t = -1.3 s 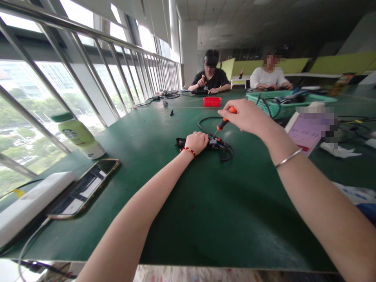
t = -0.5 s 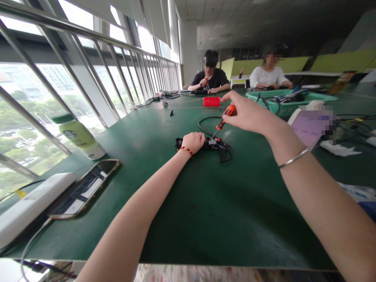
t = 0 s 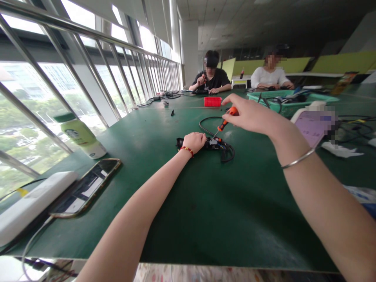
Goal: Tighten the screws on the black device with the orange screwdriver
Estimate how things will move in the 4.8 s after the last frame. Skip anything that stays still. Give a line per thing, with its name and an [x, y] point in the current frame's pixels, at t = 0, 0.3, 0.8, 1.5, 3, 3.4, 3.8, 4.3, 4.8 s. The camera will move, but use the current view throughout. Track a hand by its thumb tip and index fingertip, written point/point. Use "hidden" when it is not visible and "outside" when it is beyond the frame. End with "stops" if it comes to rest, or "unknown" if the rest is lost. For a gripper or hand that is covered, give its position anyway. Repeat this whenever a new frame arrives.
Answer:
right hand: [224, 117]/[222, 107] [221, 120]/[223, 123] [221, 115]/[230, 124] [223, 116]/[230, 124] [225, 120]/[227, 122] [226, 125]/[223, 118] [228, 123]/[227, 120] [227, 122]/[224, 116] [225, 125]/[220, 116]

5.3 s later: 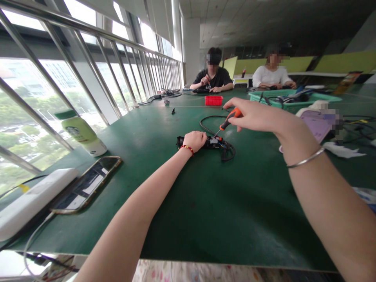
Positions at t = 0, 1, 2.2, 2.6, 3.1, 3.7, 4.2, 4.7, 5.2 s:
right hand: [226, 122]/[222, 110] [221, 119]/[223, 119] [225, 119]/[221, 105] [225, 121]/[221, 107] [225, 117]/[223, 108] [224, 111]/[224, 109] [223, 111]/[228, 118] [224, 106]/[227, 118] [221, 108]/[224, 122]

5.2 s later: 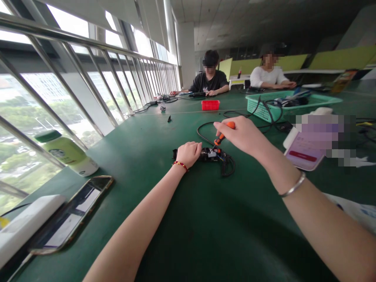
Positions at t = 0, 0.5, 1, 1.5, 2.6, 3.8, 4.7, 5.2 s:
orange and black screwdriver: [221, 138] [222, 137] [220, 134] [221, 133] [219, 130] [218, 131] [220, 130] [219, 128]
left hand: [201, 144]/[197, 152] [194, 144]/[193, 153] [195, 144]/[193, 154] [203, 160]/[200, 152] [197, 150]/[197, 141] stops
right hand: [217, 125]/[221, 139] [216, 124]/[225, 140] [215, 124]/[222, 136] [220, 123]/[224, 133] [220, 127]/[221, 123] [218, 124]/[221, 128] [221, 125]/[222, 123] [219, 128]/[223, 119]

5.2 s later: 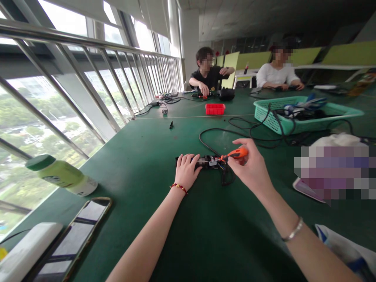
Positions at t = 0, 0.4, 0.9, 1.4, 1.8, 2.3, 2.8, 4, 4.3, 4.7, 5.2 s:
right hand: [229, 158]/[233, 145] [227, 158]/[230, 150] [227, 158]/[229, 151] [228, 155]/[234, 146] [226, 158]/[231, 149] [227, 154]/[232, 149] [233, 150]/[234, 152] [232, 149]/[234, 150] [234, 154]/[236, 144] [232, 154]/[233, 146] [228, 154]/[228, 154]

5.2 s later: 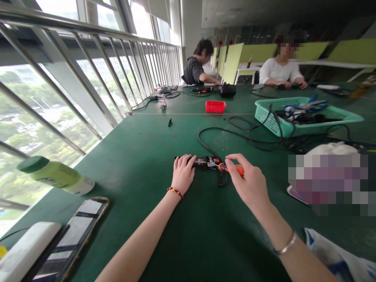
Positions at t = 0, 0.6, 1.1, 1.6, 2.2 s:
orange and black screwdriver: [226, 168] [224, 166] [223, 168] [230, 181] [239, 180]
right hand: [227, 161]/[227, 160] [228, 164]/[230, 154] [227, 163]/[226, 164] [230, 184]/[233, 182] [240, 184]/[242, 182]

